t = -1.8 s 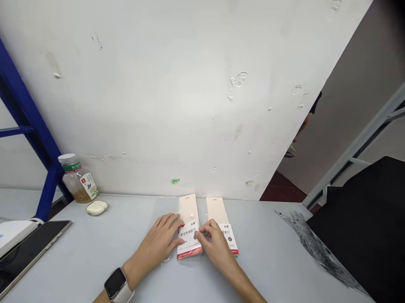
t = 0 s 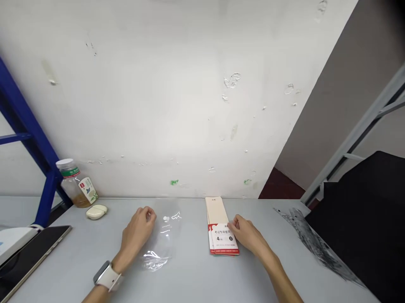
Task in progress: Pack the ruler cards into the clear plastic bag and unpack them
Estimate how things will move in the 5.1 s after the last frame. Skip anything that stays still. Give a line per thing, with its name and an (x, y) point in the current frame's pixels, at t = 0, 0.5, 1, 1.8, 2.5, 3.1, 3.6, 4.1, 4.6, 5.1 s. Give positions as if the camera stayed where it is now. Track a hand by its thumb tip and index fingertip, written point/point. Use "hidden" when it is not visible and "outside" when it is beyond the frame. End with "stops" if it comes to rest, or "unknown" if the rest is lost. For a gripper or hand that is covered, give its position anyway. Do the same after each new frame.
red and cream ruler card: (220, 226) (219, 226) (215, 226) (207, 227) stops
clear plastic bag: (163, 235) (163, 234) (177, 234) (181, 232) stops
left hand: (152, 216)/(154, 219) (157, 218)/(155, 218) (167, 219)/(165, 217) (183, 237)/(188, 216) (184, 244)/(189, 217) (185, 252)/(192, 224) (185, 249)/(192, 222) unknown
right hand: (230, 224)/(236, 230) (228, 218)/(227, 217) unknown

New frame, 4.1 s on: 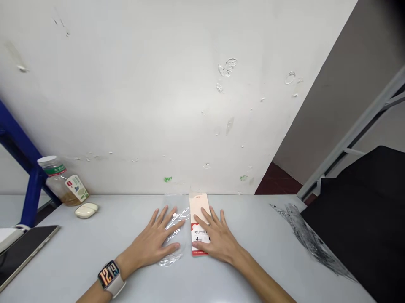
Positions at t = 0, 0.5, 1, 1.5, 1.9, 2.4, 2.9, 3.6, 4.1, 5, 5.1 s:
red and cream ruler card: (200, 224) (200, 224) (200, 224) (200, 224) (200, 224) (200, 224) (200, 224) (202, 226) (205, 222) (197, 243) (196, 243)
clear plastic bag: (174, 229) (174, 229) (174, 229) (174, 229) (174, 229) (174, 229) (174, 229) (174, 229) (170, 237) (172, 249) (172, 249)

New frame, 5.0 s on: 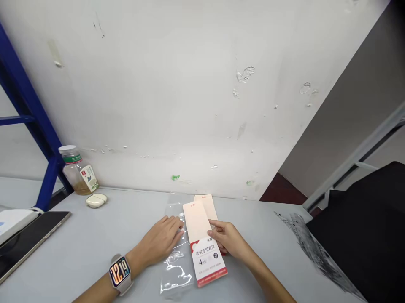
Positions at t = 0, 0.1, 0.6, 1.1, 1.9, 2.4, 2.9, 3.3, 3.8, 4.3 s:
red and cream ruler card: (202, 242) (201, 241) (191, 247) (176, 244) (145, 222) stops
red and cream ruler card: (209, 213) (209, 213) (209, 213) (209, 213) (210, 225) (215, 227) (208, 238) (202, 238) (187, 243) (187, 235)
clear plastic bag: (178, 245) (178, 244) (177, 247) (176, 245) (145, 224) stops
clear plastic bag: hidden hidden hidden hidden (178, 228) (181, 227) (183, 240) (181, 246) (183, 247) (186, 238)
left hand: (184, 230)/(182, 235) (185, 232)/(183, 237) (188, 235)/(184, 241) (181, 229)/(182, 234) (172, 223)/(177, 214) (178, 218)/(181, 219) (182, 221)/(185, 227) (188, 229)/(190, 236) (190, 231)/(191, 240) (184, 219)/(183, 221)
right hand: (207, 231)/(202, 221) (206, 231)/(201, 223) (199, 239)/(195, 226) (195, 238)/(191, 226) (215, 244)/(216, 230) (218, 236)/(221, 230) (210, 232)/(212, 220) (209, 235)/(209, 224) (194, 242)/(197, 230) (194, 237)/(199, 224)

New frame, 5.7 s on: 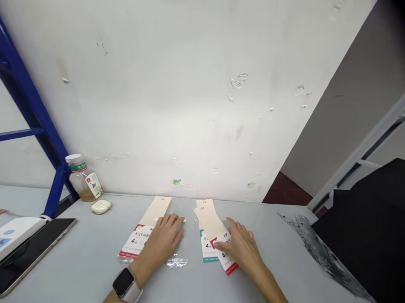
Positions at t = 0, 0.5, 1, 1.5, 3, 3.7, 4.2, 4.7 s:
red and cream ruler card: (216, 236) (214, 236) (204, 240) (198, 243) (191, 244) (189, 237) (165, 228) (153, 224)
clear plastic bag: (180, 233) (180, 238) (182, 245) (181, 250) (185, 250) (188, 242) (166, 233) (152, 228)
left hand: (180, 228)/(185, 222) (184, 225)/(185, 230) (189, 230)/(188, 238) (190, 231)/(189, 241) (190, 228)/(189, 235) (186, 224)/(186, 225) (164, 209)/(167, 210) (159, 212)/(158, 209)
right hand: (219, 241)/(225, 220) (218, 229)/(218, 227) (212, 235)/(211, 225) (208, 236)/(209, 223) (199, 244)/(204, 249) (196, 238)/(201, 250) (210, 233)/(210, 238) (212, 247)/(220, 238)

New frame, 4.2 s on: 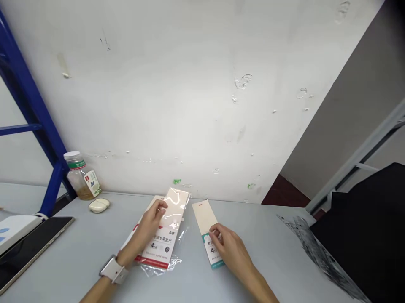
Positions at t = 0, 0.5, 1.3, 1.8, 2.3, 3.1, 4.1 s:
red and cream ruler card: (165, 228) (153, 224) (148, 225) stops
teal and cream ruler card: (210, 233) (209, 232) (216, 214) (211, 224) (210, 235) (197, 242) (193, 247)
clear plastic bag: (166, 233) (152, 228) (148, 229) stops
clear plastic bag: (181, 237) (181, 237) (181, 237) (181, 237) (181, 243) (182, 250) (186, 252)
left hand: (165, 209)/(167, 209) (159, 212)/(158, 208) (155, 220)/(154, 210) (181, 226)/(188, 222) (184, 226)/(185, 230) (185, 232)/(188, 235) (189, 237)/(196, 224)
right hand: (211, 234)/(210, 239) (212, 248)/(220, 239) (219, 224)/(218, 226) (212, 229)/(215, 216) (210, 233)/(211, 225) (202, 239)/(202, 232) (200, 244)/(199, 237)

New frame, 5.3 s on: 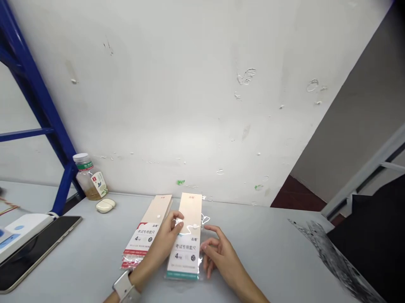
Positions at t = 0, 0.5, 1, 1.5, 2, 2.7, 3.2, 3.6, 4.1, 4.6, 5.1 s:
teal and cream ruler card: (187, 236) (152, 225) (184, 228) (195, 231) (195, 232) (194, 231) stops
clear plastic bag: (189, 237) (155, 227) (186, 231) (197, 233) (197, 233) (196, 232) stops
left hand: (182, 220)/(182, 219) (150, 212)/(148, 207) (177, 224)/(178, 217) (184, 246)/(191, 245) (184, 243)/(194, 243) (187, 272)/(205, 249) (194, 274)/(207, 246) (198, 261)/(199, 227) (182, 234)/(181, 212) (181, 236)/(185, 216) (180, 236)/(183, 215)
right hand: (201, 243)/(203, 229) (208, 240)/(209, 227) (210, 239)/(210, 228) (216, 232)/(212, 231) (217, 233)/(215, 223) (216, 223)/(214, 212) (213, 222)/(211, 210) (213, 235)/(216, 213) (212, 240)/(215, 217) stops

